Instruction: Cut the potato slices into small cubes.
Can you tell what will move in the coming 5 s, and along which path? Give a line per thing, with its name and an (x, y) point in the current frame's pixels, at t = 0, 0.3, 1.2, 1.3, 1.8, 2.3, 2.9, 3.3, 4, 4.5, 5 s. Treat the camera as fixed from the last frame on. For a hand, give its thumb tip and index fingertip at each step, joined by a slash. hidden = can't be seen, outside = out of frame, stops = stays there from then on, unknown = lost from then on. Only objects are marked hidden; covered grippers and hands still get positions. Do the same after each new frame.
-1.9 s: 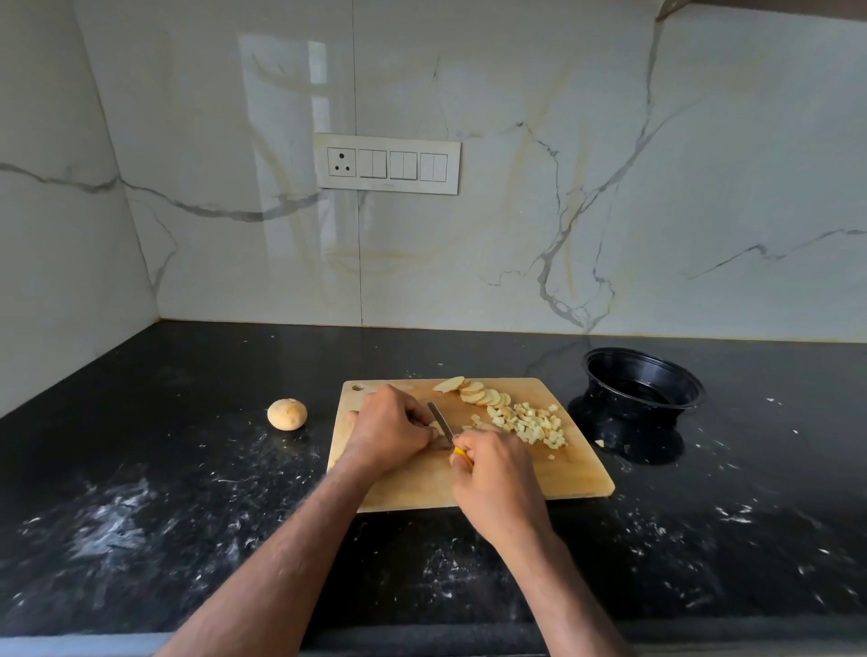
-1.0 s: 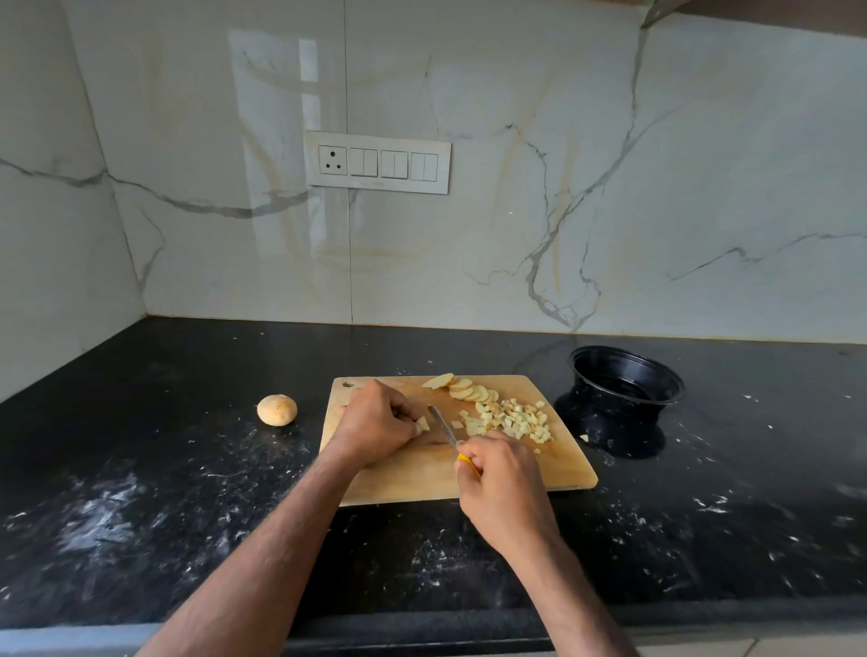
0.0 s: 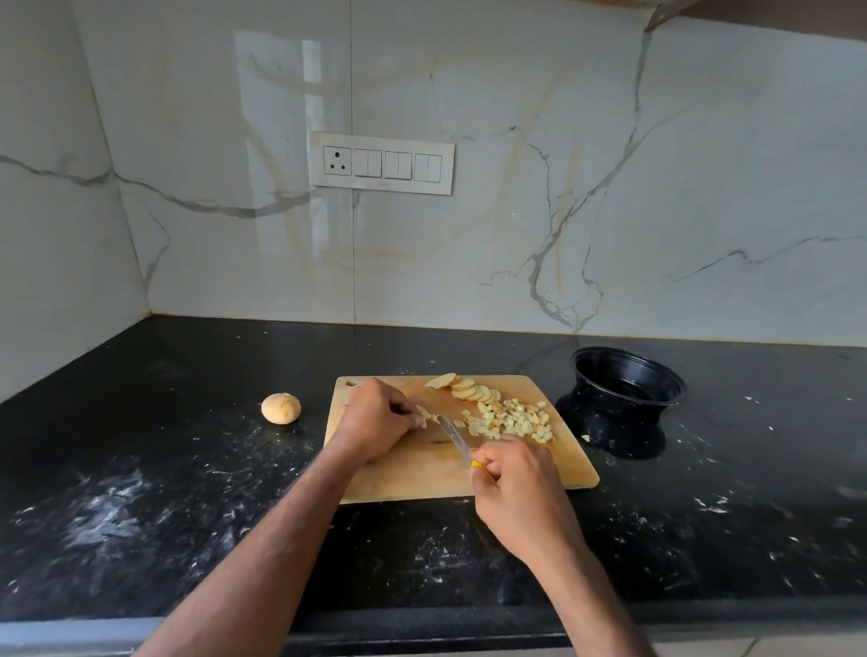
yellow-handled knife: (473, 461) (449, 455) (478, 437) (481, 418) (492, 424) (474, 437) (473, 445) (478, 431) (443, 435) (436, 436) (454, 463)
potato slice cut in strips: (425, 417) (425, 414) (468, 424) hidden hidden hidden hidden hidden hidden hidden hidden
round potato slice: (440, 382) (440, 382) (440, 382) (440, 382) (444, 380) (441, 382) (415, 414) (414, 417) stops
left hand: (419, 420)/(420, 415) (405, 400)/(416, 406) (411, 404)/(420, 408) (412, 403)/(420, 407) (425, 380)/(441, 369) (430, 385)/(449, 371) (392, 405)/(410, 409) (415, 425)/(413, 412) (428, 428)/(414, 426) (426, 426)/(415, 418) (424, 424)/(437, 408)
right hand: (479, 465)/(480, 473) (450, 458)/(446, 468) (489, 442)/(486, 459) (488, 425)/(481, 433) (491, 428)/(486, 417) (473, 438)/(467, 435) (475, 448)/(466, 431) (476, 433)/(473, 406) (441, 435)/(436, 408) (439, 440)/(429, 414) (453, 464)/(447, 438)

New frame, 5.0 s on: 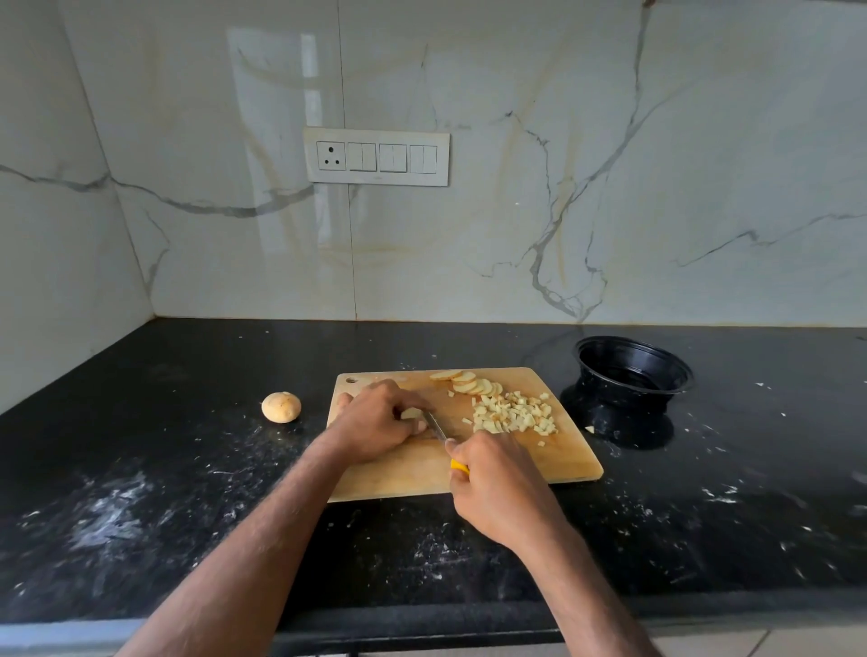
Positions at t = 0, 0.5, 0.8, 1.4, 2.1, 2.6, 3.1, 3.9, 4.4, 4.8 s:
yellow-handled knife: (454, 458) (456, 432) (443, 432) (433, 436) (463, 440) (428, 433) (424, 435) (456, 435) (424, 435) (419, 434)
left hand: (424, 420)/(437, 402) (417, 428)/(405, 408) (419, 428)/(415, 395) (417, 423)/(424, 397) (417, 429)/(420, 401) (413, 430)/(413, 399) (409, 425)/(416, 400) (412, 426)/(405, 388) stops
right hand: (452, 459)/(447, 433) (458, 436)/(454, 413) (442, 437)/(439, 425) (431, 440)/(430, 421) (467, 446)/(463, 429) (428, 438)/(424, 419) (429, 442)/(425, 426) (460, 441)/(457, 424) (426, 440)/(421, 438) (424, 438)/(419, 421)

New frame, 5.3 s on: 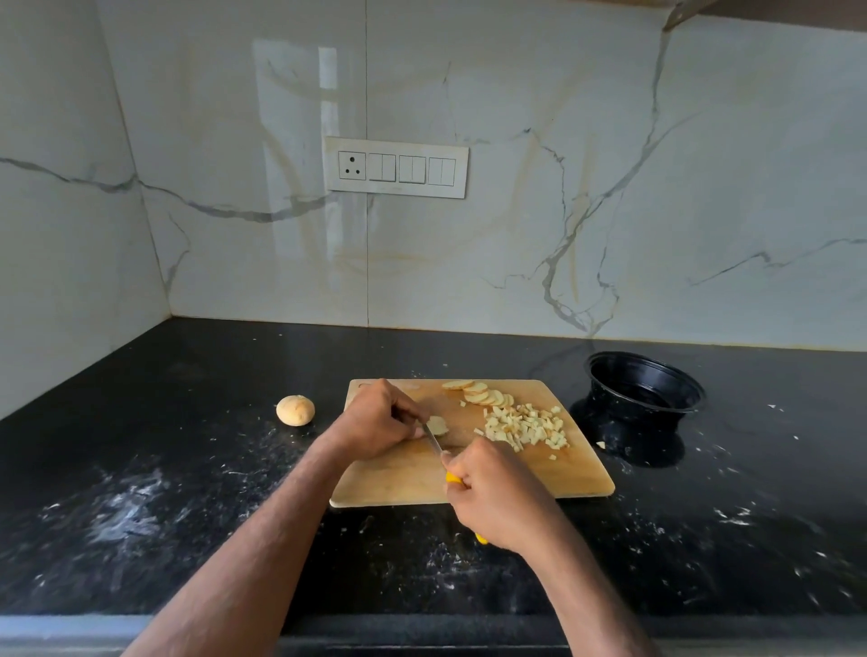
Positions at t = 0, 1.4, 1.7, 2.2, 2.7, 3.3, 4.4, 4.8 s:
yellow-handled knife: (450, 470) (433, 446) (431, 449) (437, 462) (477, 434) (481, 444) (468, 442) (462, 438)
left hand: (418, 433)/(427, 418) (410, 428)/(412, 401) (413, 431)/(411, 396) (410, 432)/(413, 398) (412, 434)/(420, 404) (431, 434)/(442, 407) (444, 431)/(445, 409) (447, 431)/(441, 409)
right hand: (455, 479)/(471, 505) (430, 451)/(430, 431) (426, 450)/(430, 430) (437, 473)/(452, 492) (477, 442)/(470, 419) (474, 448)/(479, 420) (467, 450)/(465, 437) (463, 447)/(459, 435)

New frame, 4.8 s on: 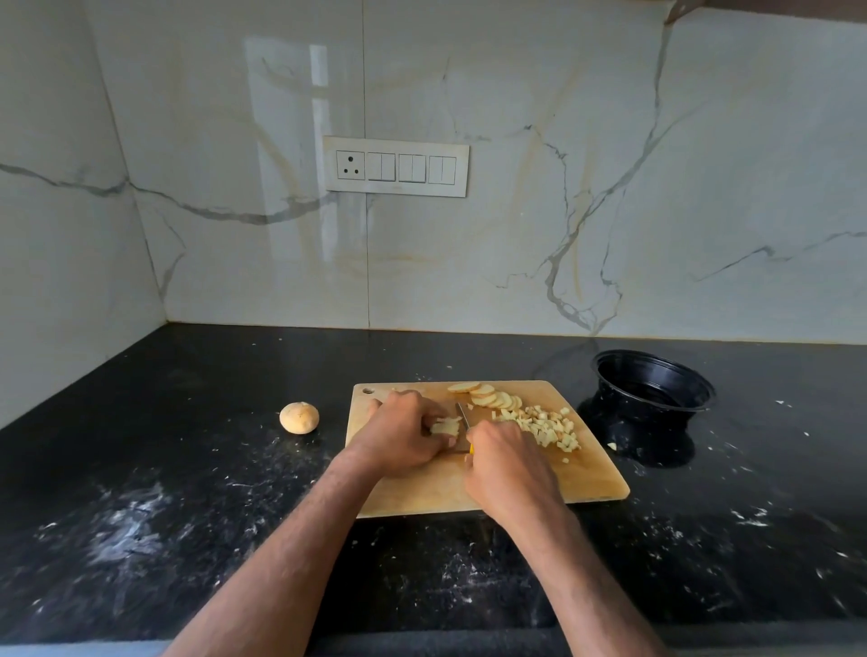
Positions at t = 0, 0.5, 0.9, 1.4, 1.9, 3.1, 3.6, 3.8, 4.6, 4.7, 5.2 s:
yellow-handled knife: (471, 443) (474, 444) (475, 446) (474, 444) (475, 447) (460, 450) (474, 461) (486, 458) (460, 457) stops
left hand: (455, 436)/(449, 413) (442, 428)/(438, 422) (440, 426)/(433, 419) (423, 416)/(449, 408) (423, 410)/(444, 414) (445, 432)/(446, 424) (447, 433)/(442, 416) (449, 435)/(442, 419) (441, 433)/(435, 413) (441, 433)/(435, 415) (441, 435)/(432, 437)
right hand: (474, 453)/(468, 440) (475, 452)/(469, 440) (474, 455)/(471, 439) (474, 453)/(471, 439) (474, 454)/(470, 440) (464, 459)/(460, 448) (473, 469)/(466, 441) (484, 464)/(479, 437) (454, 461)/(452, 435) (454, 459)/(451, 434) (463, 458)/(455, 458)

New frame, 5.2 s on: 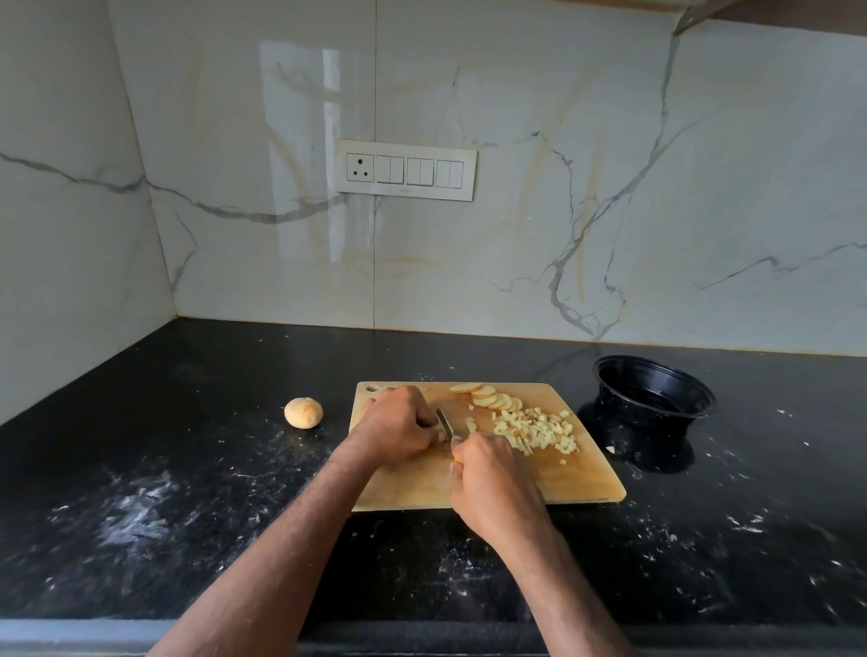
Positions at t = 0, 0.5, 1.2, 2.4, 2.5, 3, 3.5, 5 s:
yellow-handled knife: (458, 450) (456, 443) (456, 450) (451, 447) (450, 446) (445, 436) (474, 471) (492, 438)
left hand: (441, 433)/(432, 436) (439, 430)/(440, 426) (432, 431)/(434, 418) (432, 427)/(437, 424) (432, 428)/(437, 425) (433, 425)/(437, 429) (435, 419)/(435, 418) (435, 409)/(435, 419)
right hand: (462, 457)/(455, 456) (459, 449)/(450, 446) (450, 456)/(450, 435) (453, 452)/(451, 444) (451, 453)/(450, 444) (445, 448)/(442, 443) (474, 474)/(484, 503) (491, 440)/(490, 415)

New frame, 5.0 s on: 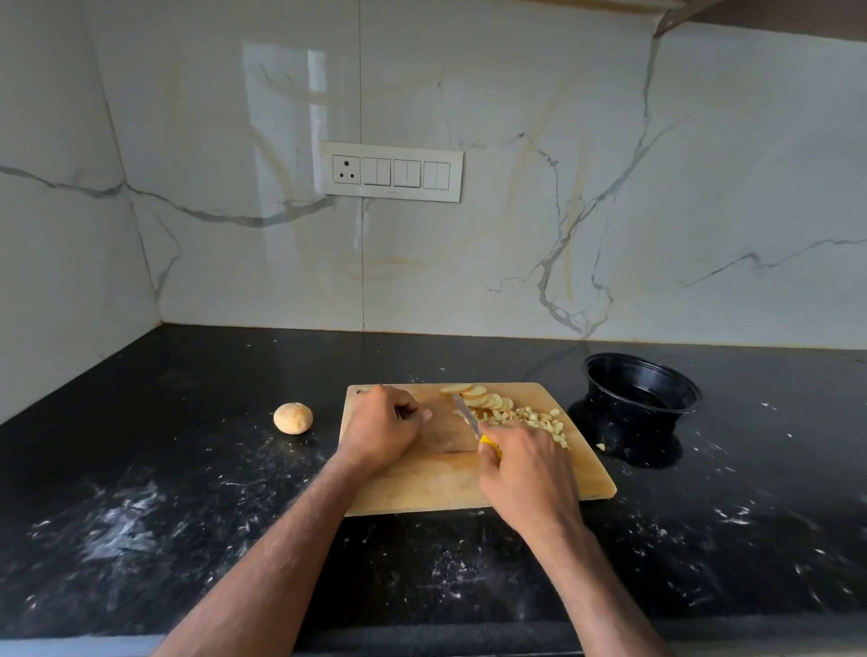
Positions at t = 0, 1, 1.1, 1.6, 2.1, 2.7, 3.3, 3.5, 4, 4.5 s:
yellow-handled knife: (484, 439) (498, 425) (499, 425) (492, 436) (468, 440) (455, 442) (446, 438) (447, 441) (464, 468) (476, 478)
round potato slice: (455, 389) (463, 383) (455, 378) (425, 433) stops
left hand: (426, 411)/(426, 421) (446, 379)/(460, 375) (441, 367)/(451, 366) (425, 417)/(425, 417) (432, 439)/(425, 430) (439, 434)/(431, 420) (437, 430)/(424, 427) (437, 430)/(426, 427) (435, 435)/(446, 397) (432, 432)/(446, 421)
right hand: (482, 440)/(481, 416) (496, 428)/(495, 410) (498, 430)/(497, 412) (492, 442)/(489, 424) (468, 443)/(465, 421) (453, 444)/(450, 424) (447, 438)/(441, 426) (450, 443)/(441, 429) (464, 469)/(453, 450) (477, 482)/(463, 467)

